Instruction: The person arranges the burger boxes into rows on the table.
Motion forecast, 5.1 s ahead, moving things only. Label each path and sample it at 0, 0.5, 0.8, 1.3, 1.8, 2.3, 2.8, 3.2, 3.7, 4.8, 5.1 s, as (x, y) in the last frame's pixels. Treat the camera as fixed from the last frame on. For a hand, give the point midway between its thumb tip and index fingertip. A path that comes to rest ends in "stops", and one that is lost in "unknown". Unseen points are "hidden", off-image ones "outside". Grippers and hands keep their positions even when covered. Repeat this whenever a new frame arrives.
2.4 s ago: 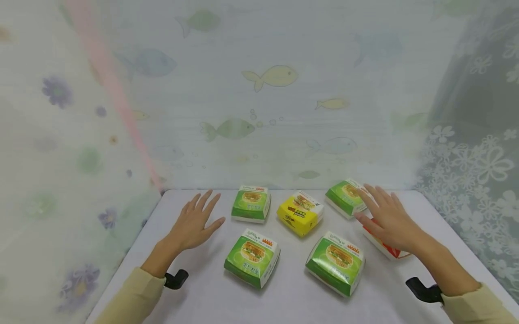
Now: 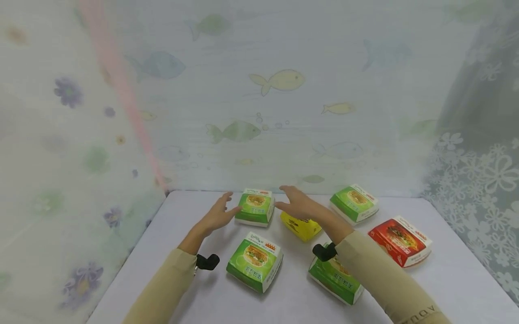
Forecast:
green burger box: (255, 207) (255, 207) (255, 207) (254, 208) (254, 208) (252, 208) (255, 220) stops
left hand: (234, 200) (234, 200) (235, 201) (237, 204) (238, 205) (232, 202) (231, 217) (231, 212) (228, 219) stops
right hand: (276, 195) (269, 192) (268, 191) (265, 191) (263, 198) (265, 196) (263, 212) (264, 214) (263, 205) (264, 213) (264, 216)

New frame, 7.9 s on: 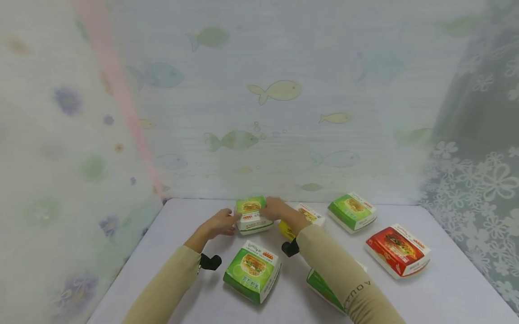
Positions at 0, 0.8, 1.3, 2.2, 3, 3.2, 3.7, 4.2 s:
left hand: (233, 214) (234, 213) (229, 210) (221, 208) (224, 231) (227, 238) (231, 250) (235, 258)
right hand: (261, 208) (260, 212) (255, 209) (259, 209) (269, 230) (269, 236) (269, 250) (267, 257)

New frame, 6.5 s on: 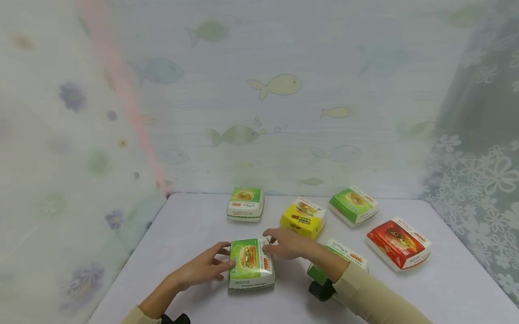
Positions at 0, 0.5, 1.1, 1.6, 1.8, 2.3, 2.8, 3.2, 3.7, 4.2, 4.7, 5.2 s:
green burger box: (251, 263) (249, 262) (251, 263) (253, 262) (253, 262) (252, 262) (249, 262) (247, 260) (235, 254) stops
left hand: (232, 252) (233, 249) (229, 256) (230, 248) (228, 251) (230, 248) (231, 249) (230, 246) (219, 241) (214, 239) (218, 224) (249, 225)
right hand: (261, 244) (267, 252) (265, 251) (268, 254) (266, 248) (267, 255) (265, 262) (262, 262) (249, 259) (248, 257) (271, 241) (296, 225)

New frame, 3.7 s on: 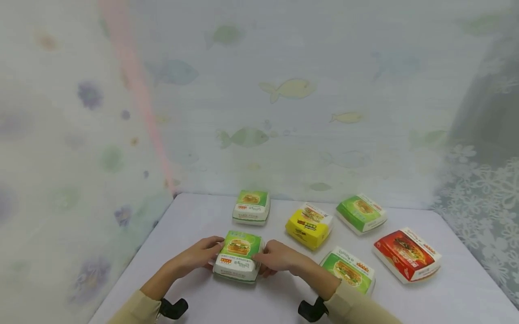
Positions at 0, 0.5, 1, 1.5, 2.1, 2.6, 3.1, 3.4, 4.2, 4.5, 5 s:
left hand: (223, 242) (219, 241) (223, 225) (254, 227) (292, 214) (294, 221) (294, 213) (293, 219) (294, 216) (295, 221) (293, 216)
right hand: (253, 262) (251, 260) (275, 245) (302, 230) (323, 210) (320, 214) (326, 222) (326, 218) (327, 223) (329, 210) (326, 222)

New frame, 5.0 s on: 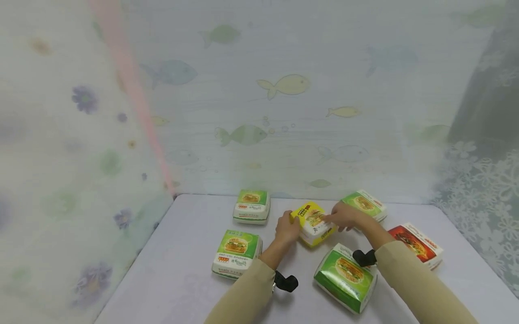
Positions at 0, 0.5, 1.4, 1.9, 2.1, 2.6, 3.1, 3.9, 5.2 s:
yellow burger box: (313, 224) (314, 224) (312, 223) (309, 211) stops
left hand: (293, 214) (289, 215) (294, 218) (290, 206) (289, 204) (289, 206) (286, 201) (308, 243) (321, 265)
right hand: (325, 220) (326, 216) (323, 226) (316, 214) (315, 212) (316, 211) (325, 213) (348, 249) (351, 263)

